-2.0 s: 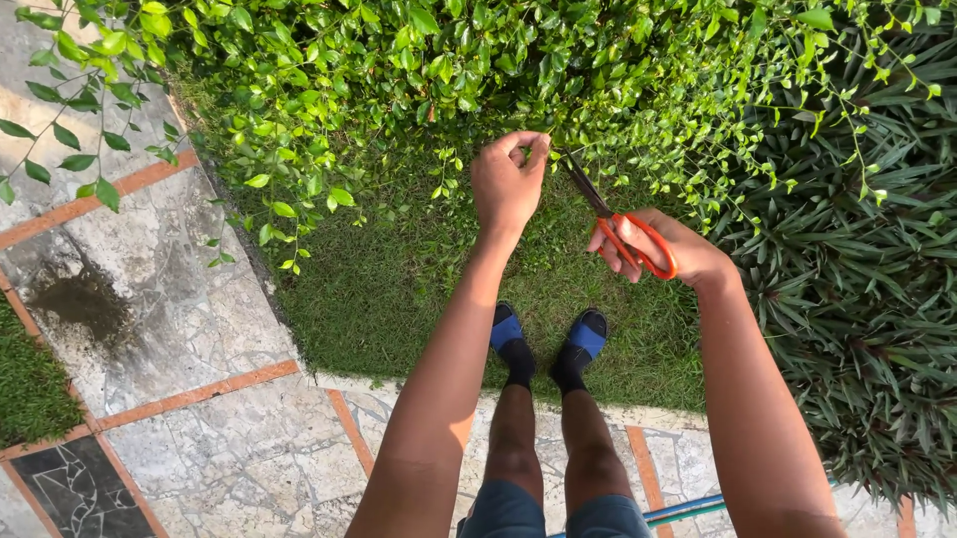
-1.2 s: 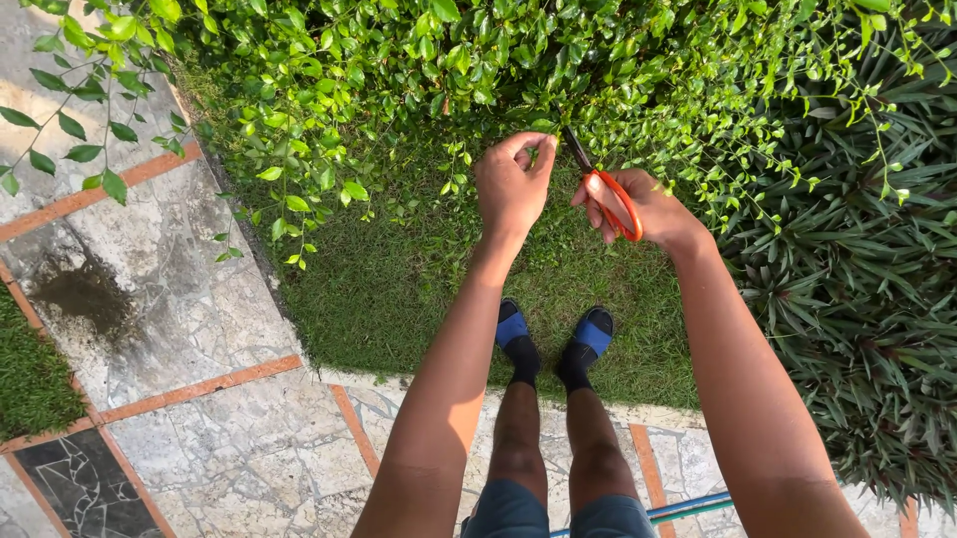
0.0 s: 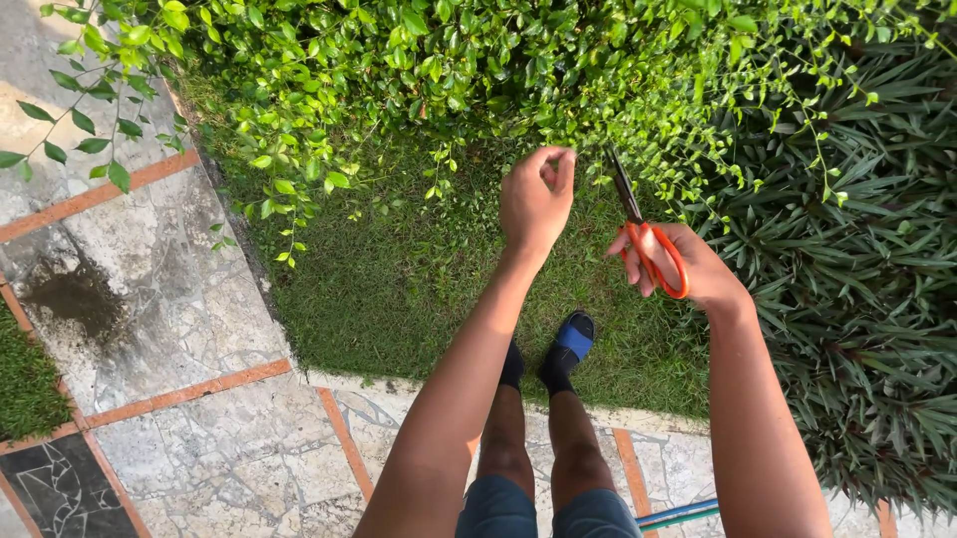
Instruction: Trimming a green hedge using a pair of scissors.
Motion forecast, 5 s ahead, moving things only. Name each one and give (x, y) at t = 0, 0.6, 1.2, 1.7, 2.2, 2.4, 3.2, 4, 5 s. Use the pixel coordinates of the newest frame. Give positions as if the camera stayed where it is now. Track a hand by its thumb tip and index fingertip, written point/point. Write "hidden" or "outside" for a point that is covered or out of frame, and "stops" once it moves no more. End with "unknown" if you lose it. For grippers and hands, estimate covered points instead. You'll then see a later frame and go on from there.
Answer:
orange-handled scissors: (640, 233) (628, 209) (606, 188) (616, 190) (627, 230) (624, 231) (597, 186) (624, 224) (605, 202)
left hand: (572, 154)/(570, 154) (566, 133)/(561, 135) (560, 146)/(557, 148) (551, 151)/(552, 152) (542, 173)/(534, 174) (542, 144)/(521, 139) (550, 142)/(551, 138) (548, 174)/(541, 186) (561, 143)/(554, 147)
right hand: (640, 230)/(615, 256) (620, 212)/(607, 235) (598, 188)/(584, 214) (615, 192)/(600, 217) (626, 227)/(607, 255) (621, 232)/(605, 257) (593, 183)/(581, 214) (626, 220)/(604, 252) (610, 192)/(584, 228)

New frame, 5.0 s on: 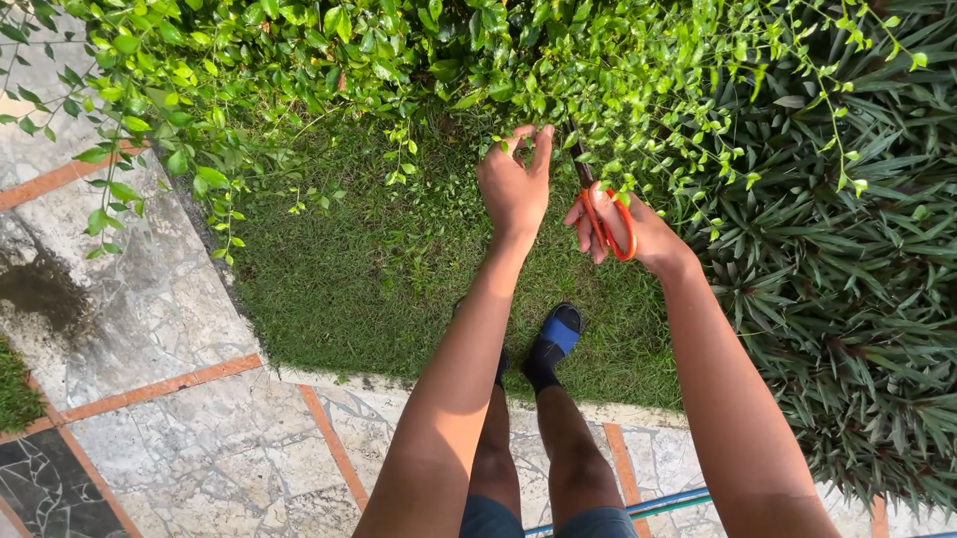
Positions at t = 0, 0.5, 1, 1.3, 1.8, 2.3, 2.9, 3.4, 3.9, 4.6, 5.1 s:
orange-handled scissors: (594, 196) (587, 189) (586, 175) (592, 171) (604, 212) (617, 229) (663, 210) (651, 179) (629, 133) (644, 150) (696, 169)
left hand: (546, 130)/(540, 134) (546, 130)/(538, 131) (551, 132)/(542, 135) (548, 136)/(543, 138) (529, 183)/(522, 204) (539, 144)/(527, 149) (569, 102)/(561, 92) (538, 92)/(530, 84) (543, 95)/(536, 90) (548, 93)/(536, 98) (543, 84)/(522, 88)
right hand: (598, 185)/(572, 223) (574, 184)/(573, 219) (591, 164)/(566, 204) (580, 165)/(578, 208) (624, 197)/(579, 246) (631, 218)/(588, 261) (655, 218)/(633, 237) (618, 209)/(682, 190) (610, 165)/(672, 123) (601, 192)/(678, 155) (654, 197)/(719, 195)

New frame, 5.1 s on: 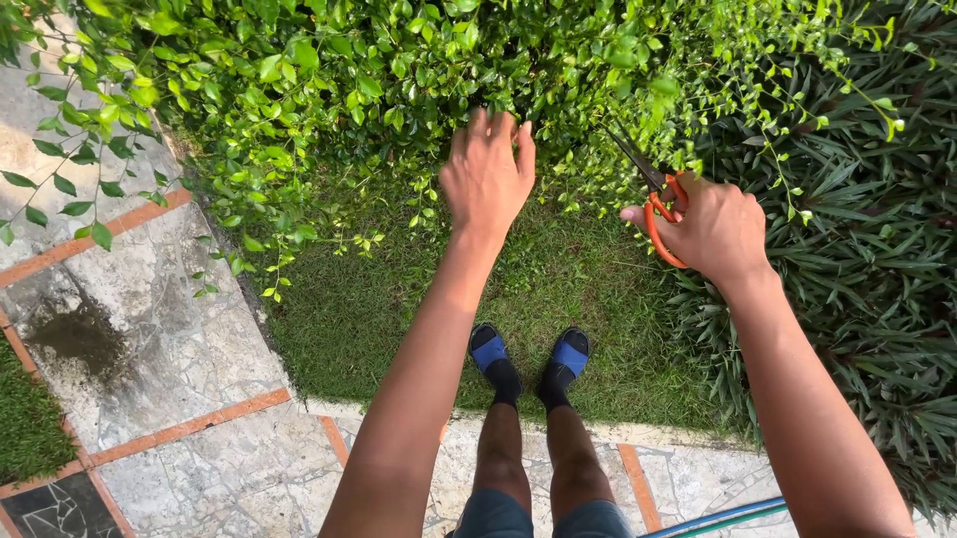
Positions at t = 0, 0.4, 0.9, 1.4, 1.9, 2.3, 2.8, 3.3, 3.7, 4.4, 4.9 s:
orange-handled scissors: (658, 190) (658, 196) (642, 187) (614, 154) (612, 151) (638, 192) (641, 249) (646, 241) (643, 237) (584, 206) (575, 200)
left hand: (520, 123)/(502, 128) (560, 110)/(566, 114) (544, 107)/(540, 99) (545, 108)/(540, 104) (555, 106)/(545, 104) (537, 157)/(525, 167) (576, 180)/(556, 158) (575, 164)/(566, 192) (559, 169)/(560, 174) (533, 177)/(539, 180) (533, 180)/(538, 184)
right hand: (623, 216)/(681, 211) (622, 220)/(681, 209) (612, 221)/(670, 184) (592, 188)/(650, 167) (594, 183)/(638, 157) (609, 222)/(664, 212) (648, 235)/(620, 273) (659, 226)/(622, 266) (655, 222)/(622, 263) (579, 192)/(569, 239) (564, 198)/(576, 231)

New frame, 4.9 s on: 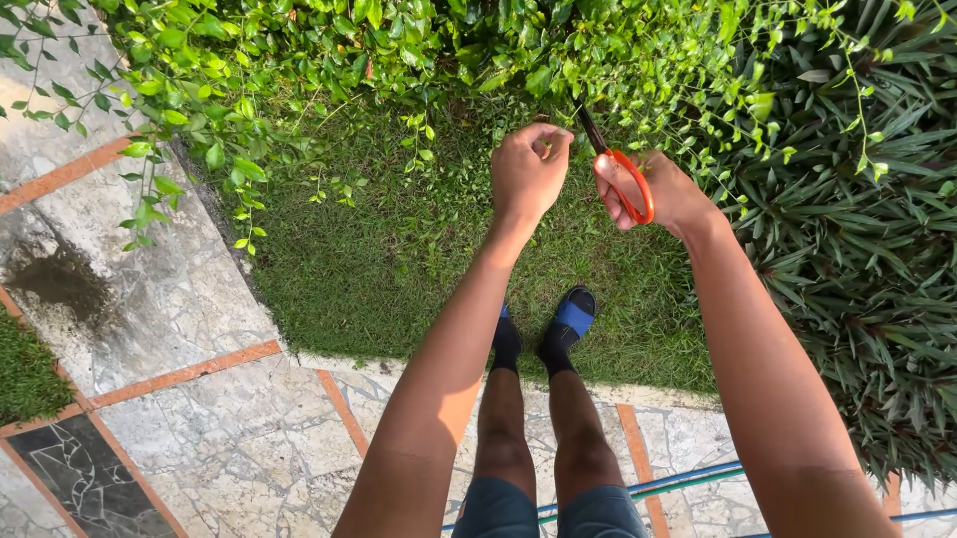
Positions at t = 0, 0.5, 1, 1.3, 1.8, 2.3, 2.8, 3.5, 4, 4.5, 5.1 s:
orange-handled scissors: (610, 161) (649, 200) (659, 192) (640, 186) (624, 165) (645, 213) (636, 192) (616, 162) (638, 191) (636, 176) (612, 144)
left hand: (562, 135)/(566, 139) (560, 143)/(535, 135) (605, 115)/(603, 119) (580, 124)/(579, 131) (578, 126)/(578, 134) (551, 171)/(543, 162) (575, 123)/(563, 125) (580, 132)/(576, 133) (569, 151)/(536, 126) (584, 113)/(583, 121) (571, 116)/(570, 123)
right hand: (599, 158)/(607, 197) (645, 196)/(631, 229) (655, 191)/(643, 225) (635, 185)/(627, 221) (609, 169)/(622, 201) (639, 215)/(623, 238) (630, 192)/(617, 220) (605, 158)/(605, 191) (631, 195)/(620, 216) (633, 175)/(618, 203) (604, 144)/(597, 172)

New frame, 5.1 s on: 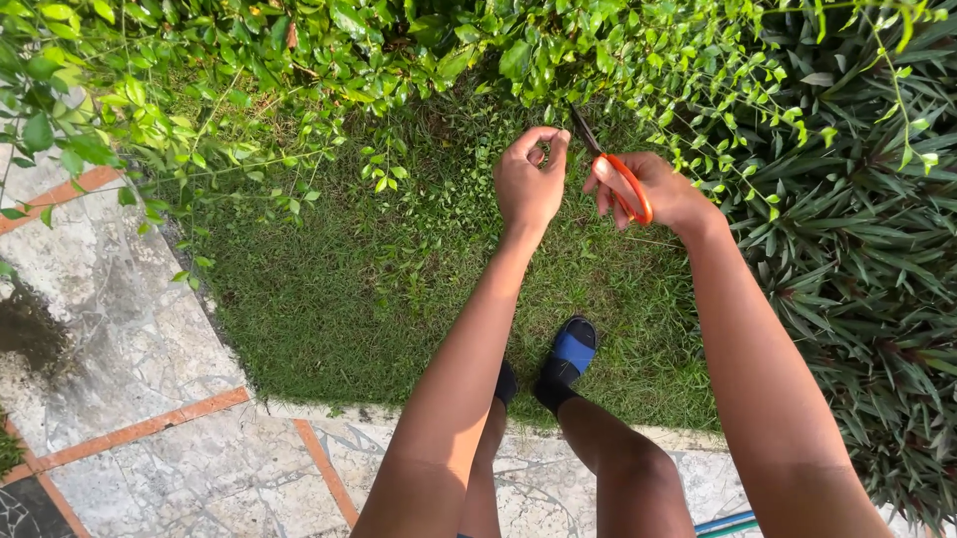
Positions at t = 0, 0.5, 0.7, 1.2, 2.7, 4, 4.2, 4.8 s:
orange-handled scissors: (607, 164) (600, 163) (598, 160) (596, 158) (645, 206) (641, 191) (653, 218) (709, 227)
left hand: (561, 135)/(562, 143) (559, 138)/(559, 142) (558, 138)/(559, 144) (552, 160)/(556, 167) (608, 107)/(597, 95) (578, 153)/(569, 158) (579, 163)/(568, 178) (601, 165)/(585, 181)
right hand: (598, 165)/(592, 195) (587, 165)/(593, 196) (589, 159)/(583, 190) (581, 154)/(587, 190) (669, 191)/(612, 241) (666, 178)/(606, 224) (677, 205)/(617, 247) (702, 232)/(675, 263)

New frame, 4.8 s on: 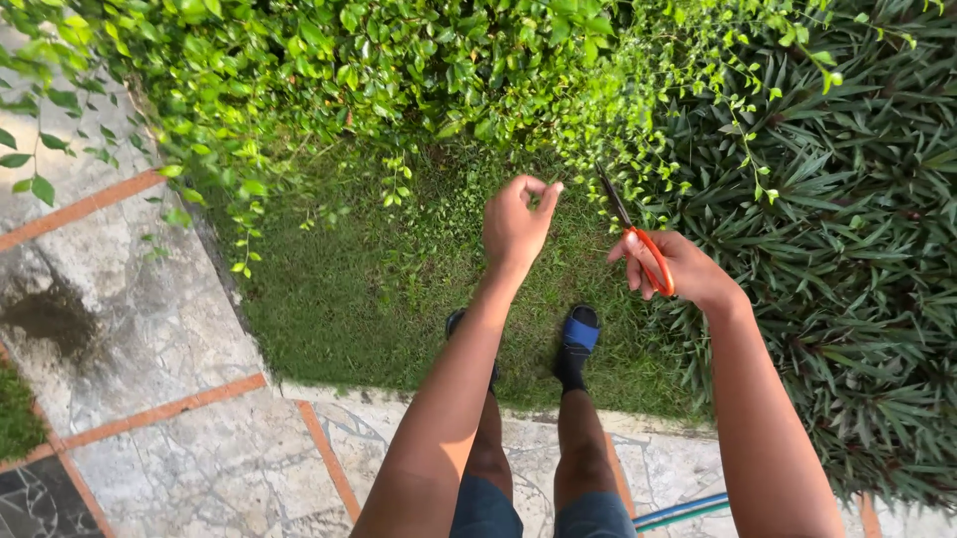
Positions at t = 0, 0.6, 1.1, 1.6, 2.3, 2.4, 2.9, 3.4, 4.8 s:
orange-handled scissors: (632, 235) (631, 221) (631, 215) (614, 196) (607, 191) (608, 190) (588, 175) (583, 171) (642, 203)
left hand: (556, 188)/(545, 200) (554, 144)/(555, 155) (572, 164)/(567, 163) (551, 173)/(550, 172) (551, 171)/(553, 173) (553, 172)/(554, 174) (552, 171)/(553, 170) (556, 174)/(556, 176) (583, 174)/(581, 174)
right hand: (625, 237)/(612, 263) (629, 224)/(614, 251) (626, 218)/(614, 247) (605, 194)/(601, 229) (599, 195)/(609, 225) (604, 183)/(601, 223) (582, 171)/(584, 204) (583, 152)/(574, 200) (635, 204)/(629, 224)

